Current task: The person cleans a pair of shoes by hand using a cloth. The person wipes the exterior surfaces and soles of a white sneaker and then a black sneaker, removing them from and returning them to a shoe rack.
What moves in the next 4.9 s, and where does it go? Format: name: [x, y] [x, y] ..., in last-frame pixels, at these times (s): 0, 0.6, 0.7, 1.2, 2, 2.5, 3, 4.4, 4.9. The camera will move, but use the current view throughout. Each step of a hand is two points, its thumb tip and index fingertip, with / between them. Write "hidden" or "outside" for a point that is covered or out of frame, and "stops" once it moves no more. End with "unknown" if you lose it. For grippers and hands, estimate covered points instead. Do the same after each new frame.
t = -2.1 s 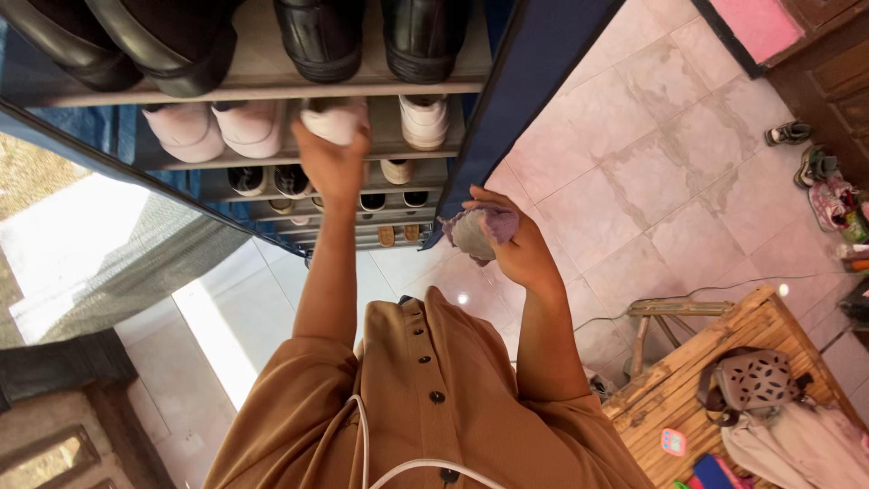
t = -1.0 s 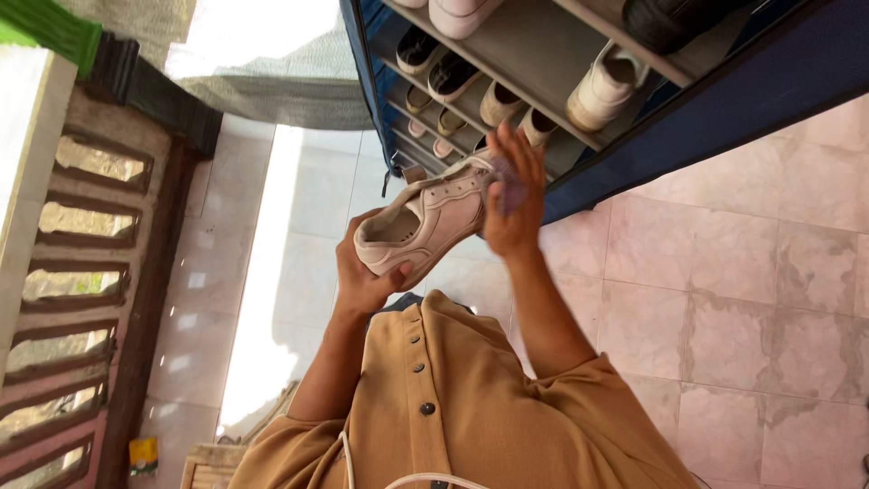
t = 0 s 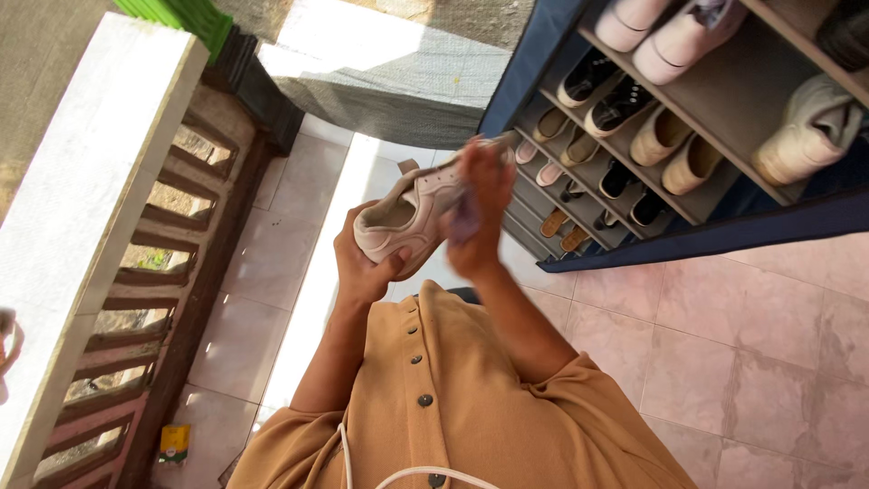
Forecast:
white sneaker: [424, 208] [301, 170] [282, 155] [236, 54] [243, 4] outside outside [284, 58] [335, 98]
purple-grey cloth: [464, 213] [329, 179] [338, 128] [302, 37] [308, 18] outside outside [281, 63] [276, 112]
left hand: [407, 253]/[387, 207] [285, 214]/[263, 176] [268, 204]/[244, 162] [211, 87]/[197, 55] [198, 15]/outside [185, 3]/outside outside [241, 59]/[268, 42] [270, 90]/[289, 74]
right hand: [451, 208]/[470, 154] [317, 173]/[319, 117] [325, 117]/[328, 69] [282, 27]/outside [299, 3]/outside outside outside [253, 69]/[278, 41] [268, 123]/[286, 81]

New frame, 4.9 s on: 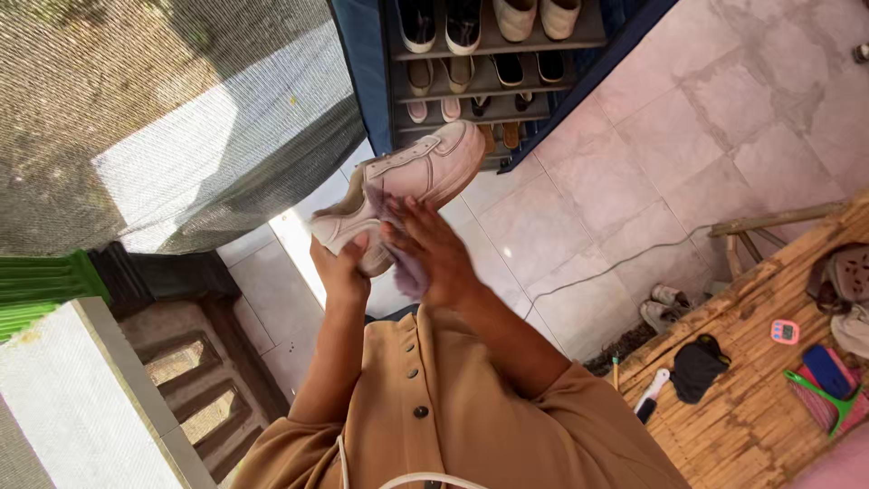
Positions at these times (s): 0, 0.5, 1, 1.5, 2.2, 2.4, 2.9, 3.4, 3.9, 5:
white sneaker: [405, 186] [416, 195] [423, 184] [432, 200] [422, 222] [432, 235] [412, 195] [433, 230] [428, 190] [497, 151]
purple-grey cloth: [399, 247] [446, 213] [463, 212] [462, 213] [516, 178] [450, 203] [431, 245] [460, 216] [462, 190] [551, 176]
left hand: [358, 235]/[346, 206] [403, 222]/[386, 203] [386, 222]/[371, 199] [424, 216]/[405, 194] [394, 224]/[356, 177] [444, 239]/[409, 178] [384, 206]/[354, 164] [462, 260]/[415, 186] [449, 220]/[409, 146] [441, 188]/[421, 177]
right hand: [396, 262]/[389, 215] [438, 229]/[441, 187] [460, 214]/[468, 171] [492, 216]/[483, 171] [512, 172]/[505, 152] [452, 205]/[453, 153] [426, 279]/[419, 245] [443, 178]/[433, 179] [444, 227]/[465, 172] [536, 166]/[533, 136]

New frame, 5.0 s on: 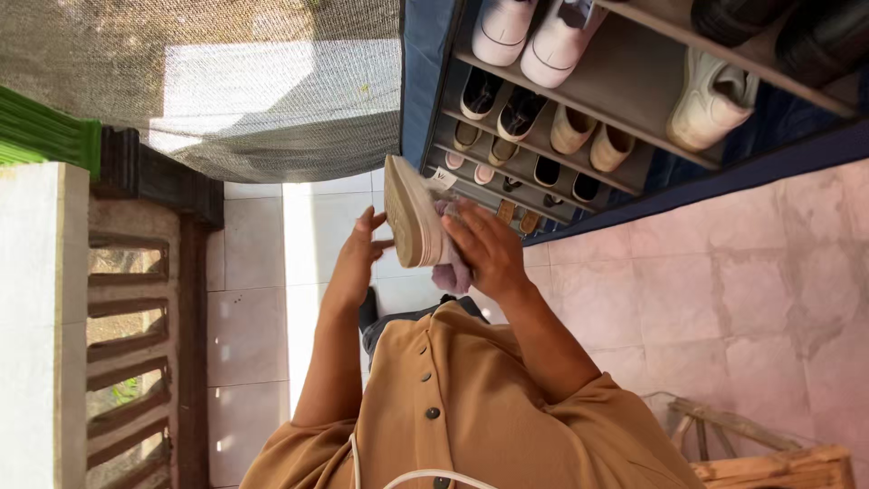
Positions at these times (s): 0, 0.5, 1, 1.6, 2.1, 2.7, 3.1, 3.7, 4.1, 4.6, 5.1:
white sneaker: [417, 215] [393, 202] [419, 251] [304, 238] [374, 276] [330, 262] [355, 252] [306, 259] [374, 261] [302, 259] [296, 257]
purple-grey cloth: [452, 258] [443, 288] [423, 188] [363, 330] [366, 229] [450, 225] [385, 280] [350, 304] [380, 206] [367, 297] [370, 301]
left hand: [360, 221]/[363, 203] [377, 226]/[402, 213] [420, 280]/[387, 239] [301, 285]/[277, 251] [365, 310]/[348, 263] [307, 305]/[304, 261] [355, 302]/[330, 255] [315, 307]/[301, 259] [376, 320]/[344, 263] [295, 314]/[288, 263] [286, 309]/[292, 266]
right hand: [447, 244]/[448, 217] [438, 297]/[415, 267] [406, 189]/[412, 126] [348, 346]/[319, 299] [343, 233]/[343, 165] [445, 211]/[443, 214] [377, 291]/[369, 241] [347, 342]/[334, 281] [373, 228]/[387, 155] [354, 318]/[346, 263] [365, 314]/[350, 273]

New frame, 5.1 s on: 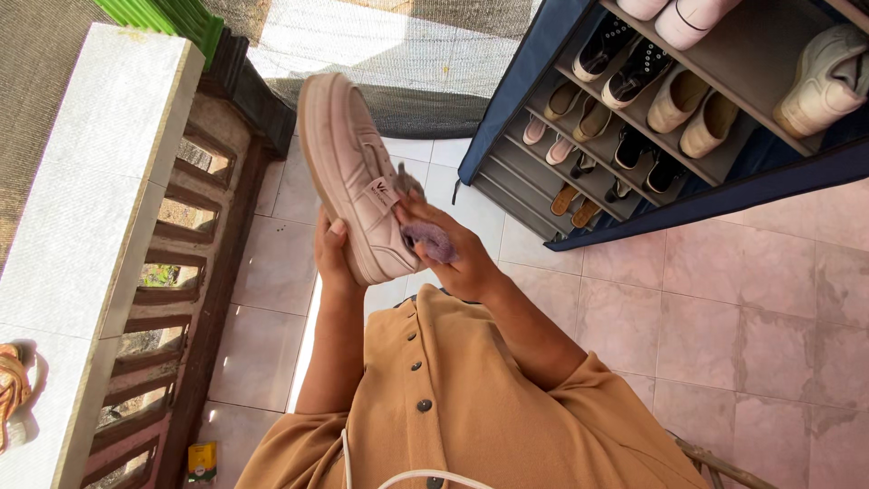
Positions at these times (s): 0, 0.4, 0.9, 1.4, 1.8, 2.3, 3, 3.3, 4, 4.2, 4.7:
white sneaker: [358, 179] [389, 199] [372, 183] [368, 184] [366, 183] [369, 183] [367, 179] [370, 182] [375, 183] [377, 186] [364, 178]
purple-grey cloth: [425, 234] [532, 189] [429, 226] [432, 237] [418, 252] [421, 252] [425, 237] [420, 223] [401, 235] [401, 243] [392, 241]
left hand: [340, 223]/[349, 189] [353, 236]/[371, 198] [348, 224]/[363, 189] [347, 223]/[359, 189] [350, 225]/[365, 196] [410, 260]/[314, 187] [365, 239]/[319, 190] [380, 238]/[324, 191] [389, 241]/[333, 195] [396, 234]/[333, 199] [377, 233]/[321, 193]
right hand: [419, 243]/[411, 203] [570, 162]/[532, 155] [424, 247]/[419, 212] [408, 249]/[425, 190] [391, 262]/[394, 207] [401, 267]/[395, 218] [414, 246]/[393, 225] [413, 236]/[404, 193] [380, 271]/[401, 181] [368, 273]/[411, 177] [366, 299]/[391, 196]

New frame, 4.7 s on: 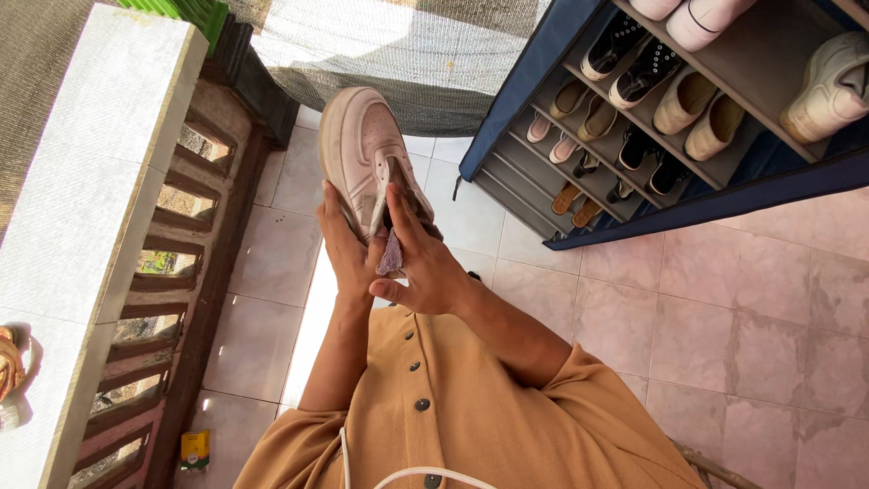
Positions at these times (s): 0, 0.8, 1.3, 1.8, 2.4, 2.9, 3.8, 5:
white sneaker: [369, 170] [385, 175] [383, 190] [385, 196] [414, 209] [420, 211] [436, 213] [511, 221]
purple-grey cloth: [398, 234] [422, 224] [528, 207] [531, 183] [449, 161] [461, 141] [501, 198] [526, 132]
left hand: [382, 226]/[325, 184] [392, 233]/[345, 184] [360, 225]/[342, 180] [314, 233]/[355, 181] [402, 250]/[382, 181] [413, 238]/[384, 187] [426, 241]/[395, 185] [493, 246]/[485, 184]
right hand: [371, 291]/[398, 188] [413, 224]/[417, 173] [541, 189]/[540, 148] [589, 174]/[561, 148] [429, 239]/[435, 163] [451, 193]/[451, 156] [517, 167]/[517, 163] [528, 138]/[547, 91]

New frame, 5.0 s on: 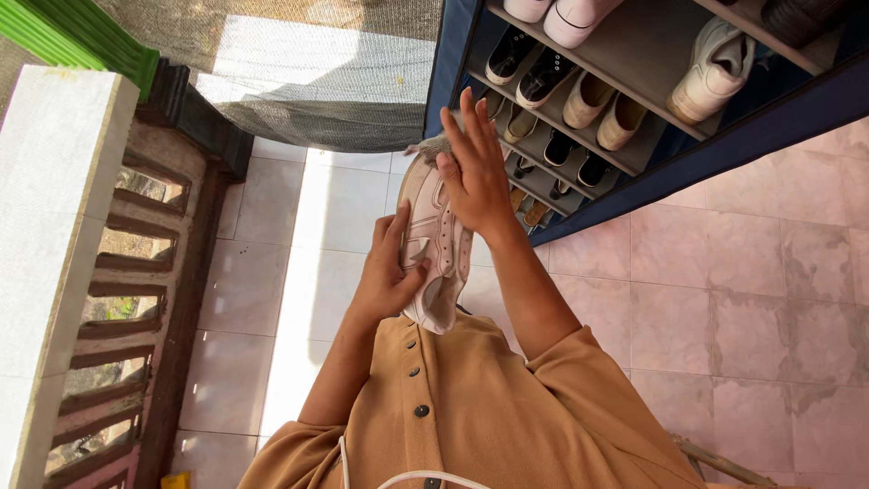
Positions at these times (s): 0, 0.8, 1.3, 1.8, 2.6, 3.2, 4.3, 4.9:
white sneaker: [434, 238] [485, 253] [405, 194] [453, 213] [503, 286] [502, 287] [514, 265] [489, 262]
purple-grey cloth: [434, 149] [524, 146] [466, 251] [499, 219] [543, 210] [577, 202] [536, 194] [530, 207]
left hand: [421, 264]/[403, 205] [464, 281]/[445, 225] [396, 228]/[370, 188] [437, 245]/[415, 199] [479, 306]/[481, 243] [487, 293]/[488, 228] [495, 302]/[490, 235] [455, 273]/[439, 244]
right hand: [438, 154]/[445, 108] [526, 173]/[513, 150] [468, 275]/[462, 246] [502, 267]/[489, 221] [513, 204]/[511, 209] [499, 213]/[490, 190] [537, 194]/[537, 187] [521, 208]/[512, 187]

